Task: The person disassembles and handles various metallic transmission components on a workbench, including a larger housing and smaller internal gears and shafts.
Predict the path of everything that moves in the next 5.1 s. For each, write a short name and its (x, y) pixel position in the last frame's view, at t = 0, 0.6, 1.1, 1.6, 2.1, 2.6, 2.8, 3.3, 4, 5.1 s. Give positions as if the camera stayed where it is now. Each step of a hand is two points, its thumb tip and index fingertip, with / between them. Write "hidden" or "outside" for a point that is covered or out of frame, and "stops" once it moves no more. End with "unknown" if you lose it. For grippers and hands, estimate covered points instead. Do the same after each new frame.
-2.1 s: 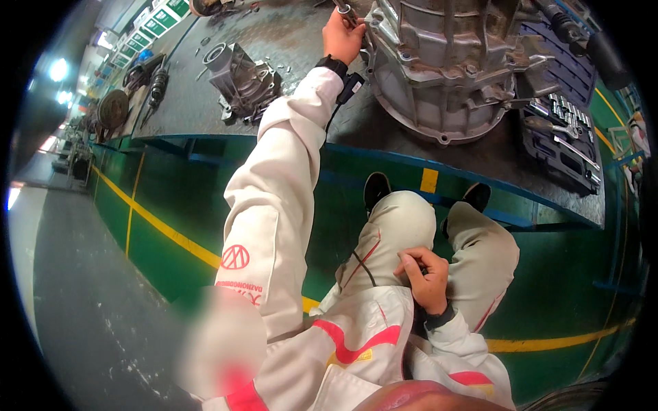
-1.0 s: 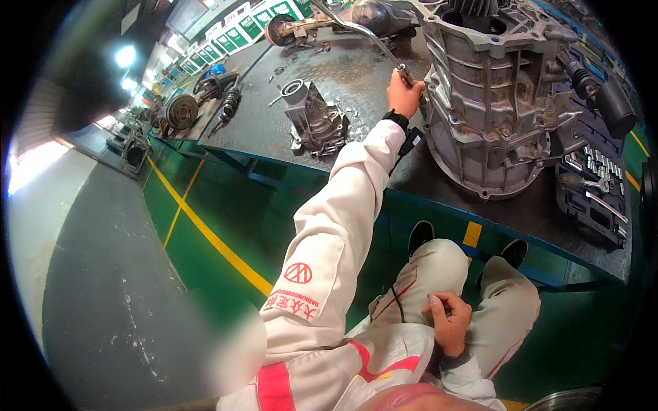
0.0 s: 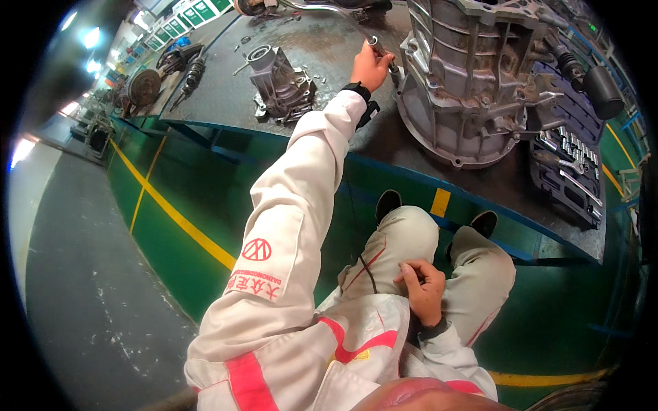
chrome speed brace wrench: (335, 10) (365, 6) (312, 63) (285, 28) (308, 33) (351, 62) (357, 76) (366, 81) (354, 80) (341, 102)
left hand: (390, 56)/(380, 49) (396, 56)/(390, 45) (395, 64)/(387, 62) (371, 57)/(360, 55) (332, 80)/(330, 94) (331, 113)/(317, 114) (335, 118)/(320, 119) (340, 116)/(325, 116) (326, 109)/(311, 108) (433, 246)/(437, 233)
right hand: (406, 267)/(402, 267) (407, 266)/(403, 266) (406, 266)/(403, 266) (404, 265)/(400, 265) (395, 270)/(392, 268) (394, 271)/(391, 269) (396, 269)/(392, 267) (395, 270)/(391, 269) (394, 270)/(390, 269) (449, 230)/(434, 233)

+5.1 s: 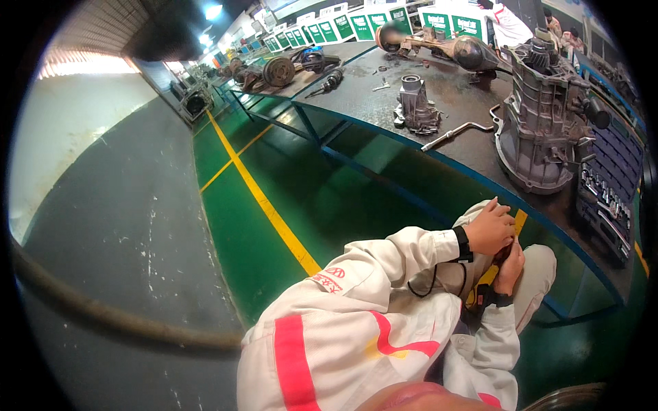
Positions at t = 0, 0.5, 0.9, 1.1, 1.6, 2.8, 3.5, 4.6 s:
left hand: (507, 243)/(510, 236) (504, 251)/(513, 243) (495, 267)/(510, 248) (492, 270)/(510, 250) (492, 269)/(508, 250) (494, 260)/(504, 247) (489, 267)/(503, 251) (492, 261)/(501, 248)
right hand: (518, 238)/(506, 239) (516, 245)/(506, 240) (513, 244)/(503, 235) (512, 245)/(502, 236) (509, 244)/(499, 239) (506, 243)/(494, 240) stops

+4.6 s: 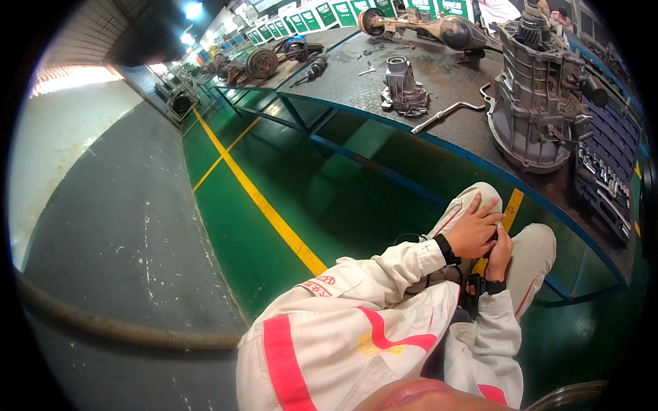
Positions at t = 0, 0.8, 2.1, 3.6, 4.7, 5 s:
left hand: (492, 243)/(500, 230) (478, 245)/(490, 235) (489, 243)/(495, 233) (489, 250)/(499, 236) (540, 131)/(541, 134) (529, 186)/(528, 188)
right hand: (501, 225)/(490, 224) (489, 229)/(480, 230) (497, 228)/(484, 230) (504, 232)/(488, 232) (597, 137)/(589, 149) (592, 124)/(584, 138)

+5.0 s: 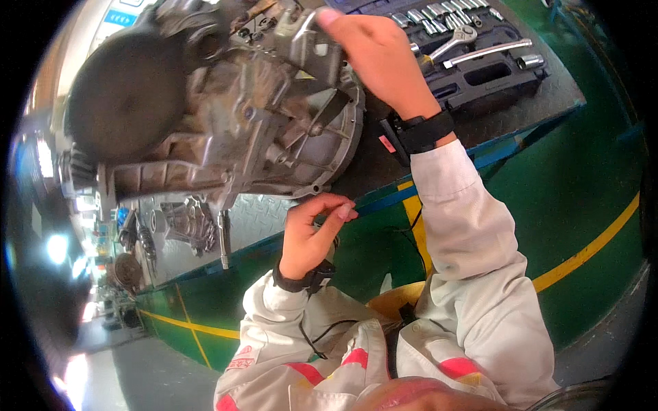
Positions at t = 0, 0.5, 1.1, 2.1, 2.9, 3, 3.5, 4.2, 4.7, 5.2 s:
left hand: (345, 209)/(348, 206) (367, 204)/(369, 201) (370, 210)/(371, 205) (361, 216)/(363, 212) (357, 214)/(358, 209) (356, 213)/(358, 208) (358, 215)/(360, 210) (362, 218)/(362, 214) (364, 218)/(364, 213) (367, 219)/(367, 212)
right hand: (324, 21)/(342, 50) (315, 53)/(356, 67) (330, 104)/(377, 105) (336, 127)/(377, 119) (472, 46)/(480, 37) (469, 49)/(479, 38) (457, 50)/(467, 45) stops

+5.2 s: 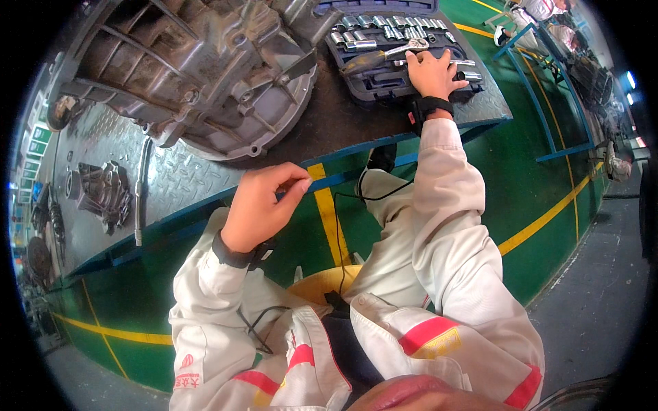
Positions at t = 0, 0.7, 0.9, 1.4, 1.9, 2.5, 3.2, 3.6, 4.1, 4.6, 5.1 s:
large chrome socket: hidden hidden hidden hidden hidden hidden hidden hidden (355, 14) (289, 116) (267, 123)
left hand: (305, 185)/(305, 179) (297, 185)/(298, 179) (252, 166)/(256, 170) (140, 155)/(110, 148) (121, 110)/(85, 119) (78, 135)/(70, 130) (279, 176)/(270, 151) (328, 187)/(334, 159) (331, 184)/(337, 159) (266, 112)/(297, 112) (271, 127)/(260, 101)
right hand: (409, 53)/(419, 55) (411, 42)/(417, 42) (364, 55)/(368, 53) (365, 7)/(342, 4) outside outside (361, 10)/(363, 0) (352, 18)/(349, 14) (353, 10)/(342, 7) (292, 103)/(291, 94) (298, 112)/(272, 129)

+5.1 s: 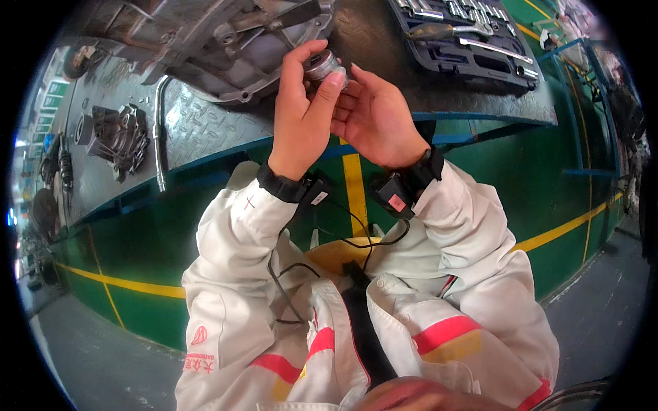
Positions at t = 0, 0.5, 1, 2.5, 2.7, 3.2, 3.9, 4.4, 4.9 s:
large chrome socket: (325, 70) (283, 68) (291, 73) hidden hidden hidden (308, 75) hidden hidden
small chrome socket: hidden (357, 85) (342, 91) (249, 46) (249, 36) (243, 37) (303, 58) (310, 90) (310, 86)
left hand: (330, 75)/(320, 46) (284, 67)/(275, 47) (292, 69)/(282, 50) (319, 77)/(307, 53) (315, 73)/(300, 54) (317, 74)/(297, 51) (325, 82)/(310, 60) (354, 99)/(351, 82) (356, 97)/(359, 91)
right hand: (359, 66)/(325, 80) (370, 75)/(338, 66) (358, 79)/(327, 75) (255, 58)/(258, 38) (252, 48)/(259, 33) (245, 47)/(256, 36) (326, 40)/(296, 41) (327, 89)/(305, 73) (319, 102)/(311, 70)

